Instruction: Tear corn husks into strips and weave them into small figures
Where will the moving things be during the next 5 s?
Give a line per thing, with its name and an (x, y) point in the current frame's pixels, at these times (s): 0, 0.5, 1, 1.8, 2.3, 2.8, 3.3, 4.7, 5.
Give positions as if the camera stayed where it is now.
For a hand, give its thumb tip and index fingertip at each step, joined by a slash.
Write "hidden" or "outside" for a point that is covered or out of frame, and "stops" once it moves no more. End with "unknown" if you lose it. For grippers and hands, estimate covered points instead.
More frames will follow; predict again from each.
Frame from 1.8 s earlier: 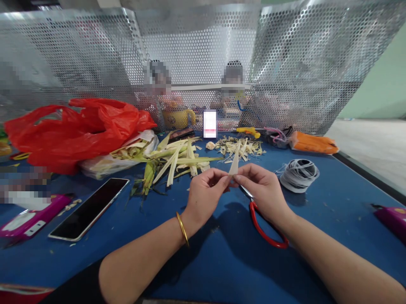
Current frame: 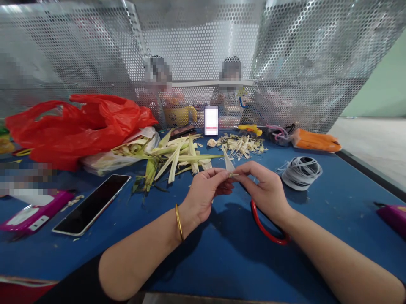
small rolled corn husk strip: (230, 170) (234, 170) (231, 170) (233, 170) (236, 175) (234, 173) (234, 165) (239, 160) (242, 163)
red and yellow handled scissors: (259, 211) (259, 211) (259, 211) (259, 211) (259, 211) (259, 211) (267, 205) (276, 196) (277, 197)
left hand: (233, 172)/(231, 176) (236, 174)/(236, 175) (234, 173)/(231, 176) (236, 175)/(236, 175) (235, 178)/(236, 181) (235, 174)/(233, 176) (233, 165)/(232, 168) (243, 161)/(243, 164) (243, 165)/(243, 166)
right hand: (238, 174)/(235, 177) (238, 172)/(242, 170) (238, 174)/(238, 175) (237, 174)/(239, 173) (236, 176)/(240, 182) (235, 175)/(238, 180) (271, 207)/(266, 200) (261, 205)/(260, 183) (262, 207)/(258, 186)

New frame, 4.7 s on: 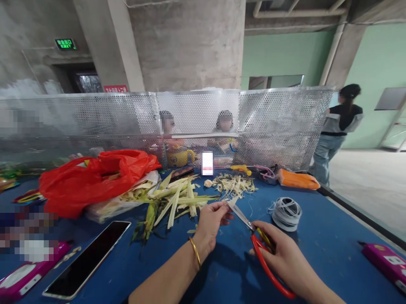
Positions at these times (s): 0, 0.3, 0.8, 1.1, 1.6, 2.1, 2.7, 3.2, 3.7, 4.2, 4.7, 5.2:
small rolled corn husk strip: (228, 203) (232, 206) (231, 206) (230, 209) (226, 210) (232, 218) (234, 221) (243, 234) (243, 234) (237, 226) (233, 222) (230, 223)
red and yellow handled scissors: (258, 236) (257, 238) (258, 238) (259, 224) (268, 254) (270, 263) (270, 263) (270, 263) (270, 263) (270, 263) (273, 267) (304, 280)
ball of grey string: (286, 214) (286, 214) (286, 214) (286, 214) (286, 214) (286, 214) (286, 214) (273, 214) (271, 216) (274, 215) (285, 213) (285, 213)
left hand: (232, 204)/(232, 207) (232, 208)/(232, 209) (229, 208)/(231, 209) (229, 206)/(230, 209) (226, 209)/(227, 211) (234, 216)/(235, 219) (236, 220)/(237, 223) (246, 233)/(246, 239) (244, 230)/(245, 236) (238, 225)/(237, 229) (234, 221)/(234, 225) (231, 221)/(230, 227)
right hand: (251, 248)/(249, 225) (252, 249)/(248, 227) (254, 248)/(249, 228) (249, 227)/(248, 217) (273, 261)/(272, 250) (260, 222)/(254, 219) (259, 214)/(258, 218) (251, 250)/(248, 259) (253, 267)/(252, 276) (270, 212)/(276, 204) (285, 261)/(273, 237) (297, 285)/(286, 261)

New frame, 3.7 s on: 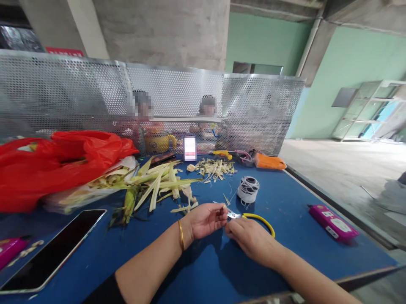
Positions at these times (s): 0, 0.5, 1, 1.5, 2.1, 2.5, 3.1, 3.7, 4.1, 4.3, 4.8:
small rolled corn husk strip: (224, 207) (219, 201) (216, 198) (213, 199) (216, 201) (218, 202) (212, 203) (207, 197) (212, 196) (208, 194) (207, 196)
red and yellow handled scissors: (246, 223) (246, 223) (248, 226) (269, 230) (258, 212) (261, 222) stops
ball of grey string: (248, 190) (250, 190) (260, 188) stops
short length of thin thread: hidden hidden hidden hidden (224, 198) (222, 203) (218, 211) (220, 214) (215, 211) (213, 210) (212, 209)
left hand: (225, 204)/(226, 209) (220, 200)/(219, 204) (217, 197)/(216, 201) (214, 198)/(212, 202) (216, 201)/(216, 203) (221, 202)/(218, 205) (217, 200)/(212, 206) (210, 195)/(207, 199) (211, 195)/(209, 197) (207, 195)/(206, 196) (207, 196)/(204, 198)
right hand: (232, 231)/(231, 238) (247, 188)/(252, 181) (257, 224)/(249, 208) (264, 239)/(258, 224) (249, 209)/(248, 213) (264, 229)/(262, 221) (223, 219)/(223, 222) (248, 211)/(238, 215) (212, 200)/(211, 196) (207, 195)/(205, 197) (206, 195)/(206, 198)

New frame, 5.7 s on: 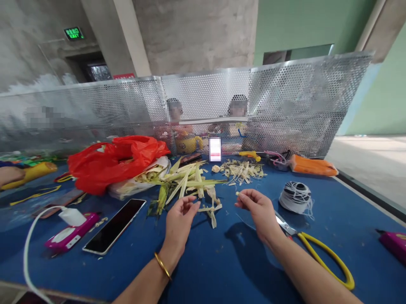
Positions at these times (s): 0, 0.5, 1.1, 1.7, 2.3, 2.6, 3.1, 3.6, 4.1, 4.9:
small rolled corn husk strip: (238, 194) (233, 200) (237, 197) (233, 203) (229, 204) (226, 213) (226, 214) hidden hidden hidden
cross-shaped corn husk figure: (212, 209) (212, 209) (226, 202) (228, 207) (222, 210) (225, 212) (226, 213) (226, 212) (220, 207) (225, 216)
left hand: (200, 201)/(195, 198) (208, 208)/(204, 200) (226, 201)/(227, 205) (227, 204)/(232, 211) (227, 209)/(230, 209) (228, 209)/(232, 208) (229, 211)/(233, 212) (230, 214)/(232, 213) (225, 209)/(227, 212) (227, 218)/(229, 223)
right hand: (238, 192)/(240, 196) (232, 198)/(234, 204) (237, 196)/(239, 201) (232, 201)/(234, 204) (231, 203)/(232, 207) (228, 210)/(229, 213) (227, 209)/(232, 214) (235, 203)/(235, 203) (229, 212)/(222, 218) (228, 211)/(227, 214)

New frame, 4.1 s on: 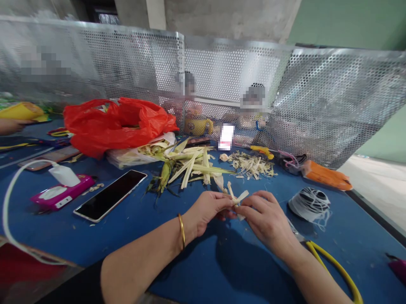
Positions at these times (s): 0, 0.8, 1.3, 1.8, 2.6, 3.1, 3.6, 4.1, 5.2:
cross-shaped corn husk figure: (235, 201) (239, 212) (241, 206) (241, 208) (234, 208) (237, 209) (230, 208) (234, 211) (231, 201)
left hand: (239, 204)/(240, 207) (241, 214)/(241, 220) (251, 207)/(244, 203) (250, 207)/(243, 208) (243, 207)/(237, 206) (246, 210)/(241, 209) (236, 206)/(236, 206) (241, 210)/(239, 212) (240, 198)/(237, 201)
right hand: (245, 209)/(235, 212) (241, 207)/(240, 209) (245, 202)/(245, 204) (244, 203)/(245, 206) (247, 208)/(237, 207) (243, 206)/(242, 215) (246, 209)/(234, 204) (245, 206)/(243, 215) (237, 216)/(230, 213)

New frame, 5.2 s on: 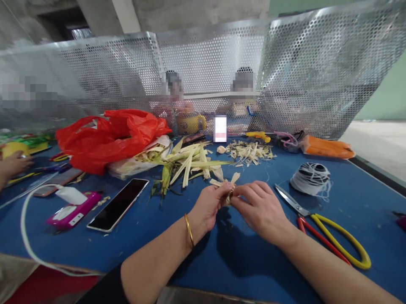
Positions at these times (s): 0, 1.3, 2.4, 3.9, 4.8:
cross-shaped corn husk figure: (230, 190) (239, 193) stops
short length of thin thread: hidden (252, 193) (248, 194) (244, 196) (244, 194)
left hand: (237, 185)/(236, 189) (246, 194)/(245, 194) (242, 192)/(241, 195) (242, 193)/(237, 194) (242, 192)/(236, 192)
right hand: (237, 203)/(230, 201) (253, 193)/(260, 199) (253, 192)/(257, 200) (246, 198)/(254, 207) (246, 195)/(254, 204)

